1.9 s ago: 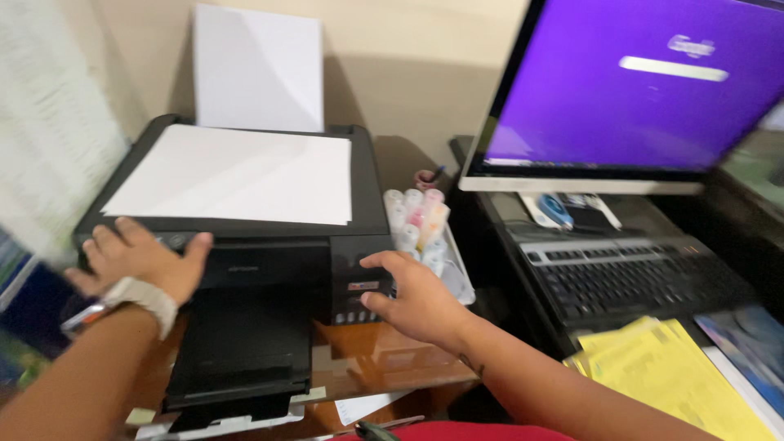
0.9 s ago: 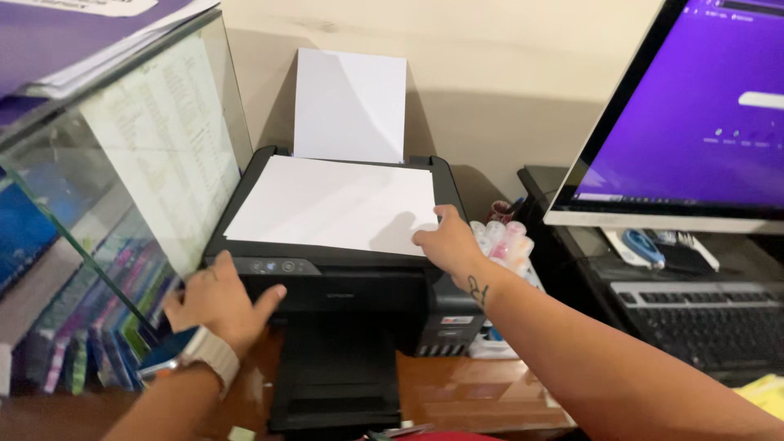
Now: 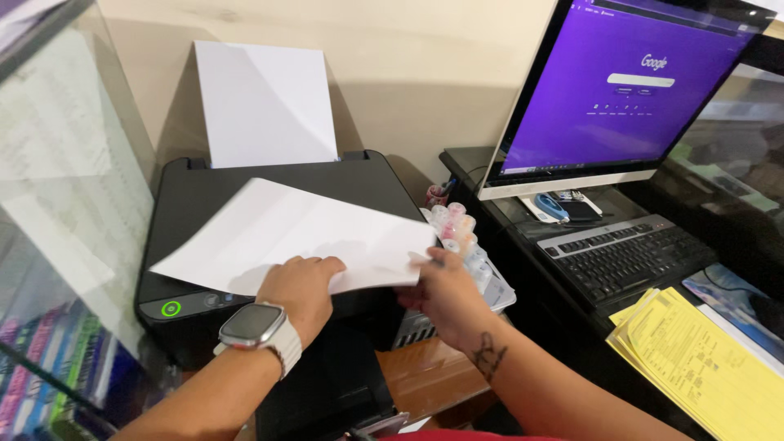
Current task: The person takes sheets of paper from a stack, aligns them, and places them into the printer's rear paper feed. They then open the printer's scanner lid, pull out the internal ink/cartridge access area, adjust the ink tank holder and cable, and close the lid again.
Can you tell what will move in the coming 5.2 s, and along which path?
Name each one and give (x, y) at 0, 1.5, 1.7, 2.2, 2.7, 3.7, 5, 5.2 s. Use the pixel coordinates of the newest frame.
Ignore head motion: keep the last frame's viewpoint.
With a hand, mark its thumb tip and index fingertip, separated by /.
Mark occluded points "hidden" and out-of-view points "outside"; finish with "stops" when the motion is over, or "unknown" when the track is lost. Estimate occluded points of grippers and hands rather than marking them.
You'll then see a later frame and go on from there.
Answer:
white paper stack: (300, 239) (661, 279) (737, 302) (701, 317) (709, 320) (712, 320) (732, 313) (729, 311)
left hand: (317, 290)/(339, 265) (643, 244)/(665, 188) (712, 260)/(741, 235) (657, 300)/(639, 281) (669, 299)/(650, 280) (674, 297)/(653, 278) (692, 290)/(669, 290) (693, 308)/(663, 308)
right hand: (415, 260)/(426, 248) (681, 267)/(677, 251) (727, 282)/(736, 263) (757, 299)/(776, 285) (776, 298)/outside (766, 293)/(780, 281) (750, 276)/(732, 272) (750, 274)/(733, 271)

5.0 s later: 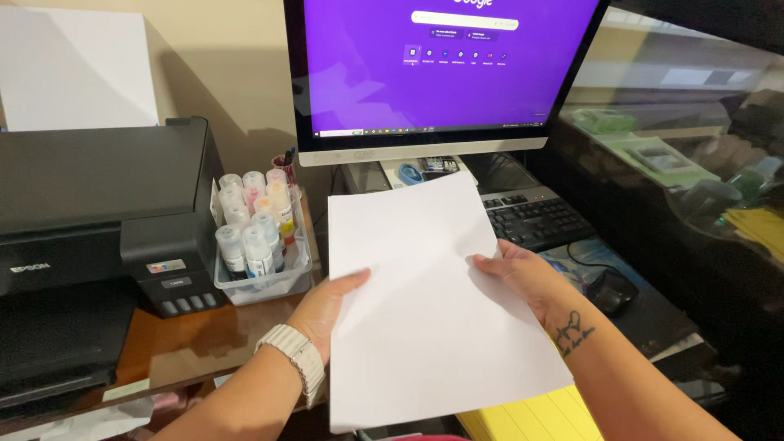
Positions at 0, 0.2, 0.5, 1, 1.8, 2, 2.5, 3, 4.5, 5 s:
white paper stack: (429, 300) (432, 298) (434, 301) (449, 276) (444, 296) (444, 295) (437, 291) (439, 300) (467, 317) (464, 319)
left hand: (368, 271)/(381, 273) (383, 293)/(383, 295) (387, 297)/(385, 294) (398, 293)/(397, 301) (399, 296)/(394, 303) (397, 295)/(393, 300) (390, 295)/(387, 298) (402, 294)/(402, 296) (416, 308)/(409, 295) (417, 309)/(407, 297)
right hand: (474, 258)/(470, 253) (476, 256)/(471, 252) (479, 260)/(473, 259) (572, 275)/(605, 258) (591, 290)/(612, 274) (591, 290)/(611, 273) (590, 293)/(614, 275) (534, 241)/(527, 259) (525, 295)/(523, 294) (525, 296)/(524, 299)

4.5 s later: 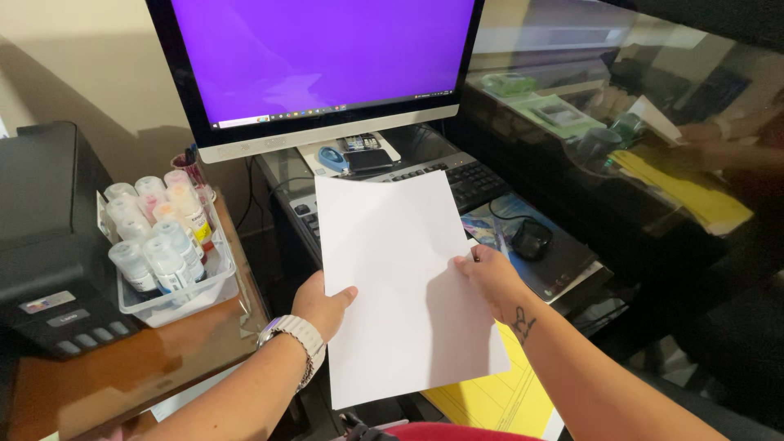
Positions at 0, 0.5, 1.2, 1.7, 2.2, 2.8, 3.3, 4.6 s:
white paper stack: (404, 288) (402, 290) (422, 195) (401, 285) (368, 279) (368, 285) (396, 291) (183, 229)
left hand: (353, 288)/(345, 277) (353, 289)/(343, 280) (368, 224)/(345, 198) (349, 285)/(346, 277) (314, 286)/(314, 279) (312, 295)/(312, 287) (343, 296)/(343, 288) (111, 261)/(121, 251)
right hand: (455, 258)/(455, 258) (455, 259)/(455, 262) (460, 220)/(462, 211) (456, 243)/(454, 241) (428, 237)/(428, 244) (422, 246)/(422, 256) (451, 252)/(449, 259) (267, 223)/(267, 214)

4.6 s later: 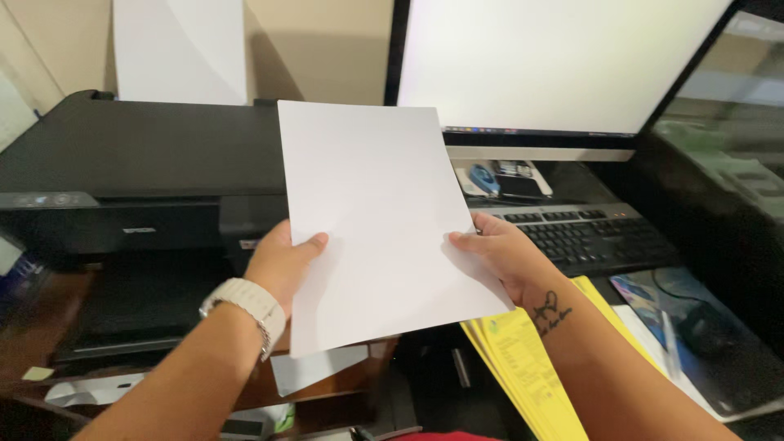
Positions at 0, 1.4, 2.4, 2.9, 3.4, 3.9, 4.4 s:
white paper stack: (377, 220) (197, 190) (305, 187) (327, 106) (267, 16) outside outside
white paper stack: (180, 49) (126, 21) (169, 175) (142, 198) stops
left hand: (324, 234)/(326, 225) (88, 40)/(79, 26) (119, 132)/(118, 135) (100, 129)/(70, 124) (31, 49)/(12, 32) outside outside
right hand: (449, 235)/(442, 224) (214, 178)/(230, 175) (277, 191)/(291, 187) (312, 102)/(326, 100) (230, 48)/(241, 40) outside outside

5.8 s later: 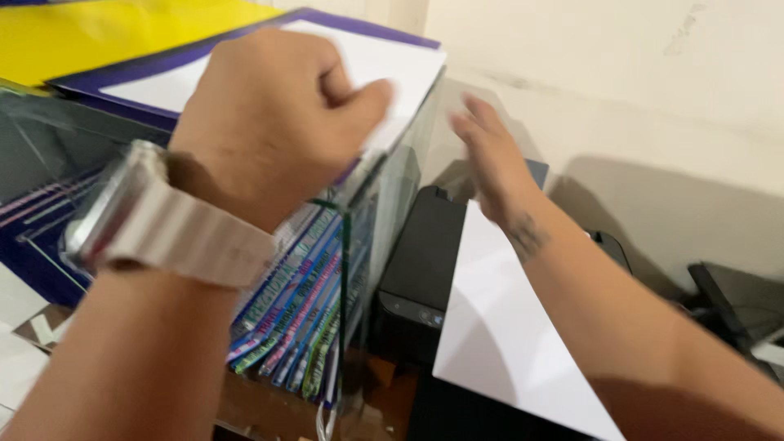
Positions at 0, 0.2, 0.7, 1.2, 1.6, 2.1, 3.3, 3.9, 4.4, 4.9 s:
white paper stack: (508, 331) (508, 331) (537, 299) (586, 307) (709, 167) (677, 171) (657, 189) (647, 190) (635, 175) (711, 150)
left hand: (386, 85)/(329, 116) (527, 203)/(503, 207) (505, 324)/(460, 276) (547, 307)/(554, 282) (665, 156)/(640, 136) (655, 136)/(629, 115) (592, 209)/(579, 189) (577, 198)/(560, 186) (572, 191)/(556, 181) (783, 185)/(718, 101)
right hand: (458, 120)/(465, 103) (532, 232)/(522, 233) (642, 377)/(645, 357) outside/(752, 331) outside outside/(782, 193) (751, 241)/(738, 221) outside (734, 182)/(728, 168) (612, 241)/(646, 187)

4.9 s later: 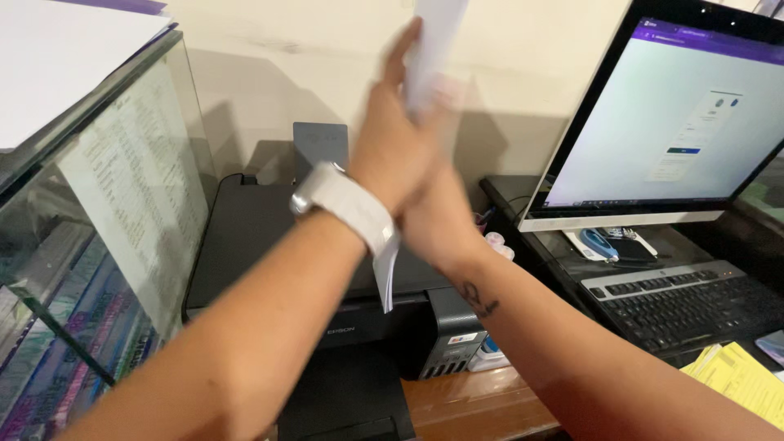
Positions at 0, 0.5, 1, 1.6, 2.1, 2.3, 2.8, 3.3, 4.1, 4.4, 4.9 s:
white paper stack: (423, 86) (394, 121) (401, 122) (377, 159) (414, 237) (433, 237) (457, 225) (386, 120) (633, 158) (702, 253) (617, 240)
left hand: (460, 102)/(410, 44) (329, 37)/(328, 23) (340, 130)/(318, 109) (325, 329)/(260, 296) (264, 380)/(256, 326) (260, 381)/(229, 305) (382, 255)/(363, 270) (380, 190)/(376, 188) (535, 237)/(532, 251) (443, 298)/(435, 301) (374, 268)/(384, 280)
right hand: (375, 177)/(387, 125) (453, 129)/(452, 130) (443, 137)/(446, 132) (424, 181)/(420, 173) (446, 227)/(445, 218) (472, 233)/(472, 224) (497, 221)/(498, 208) (443, 142)/(445, 124) (695, 190)/(701, 178) (755, 288)/(746, 296) (642, 272)/(643, 259)

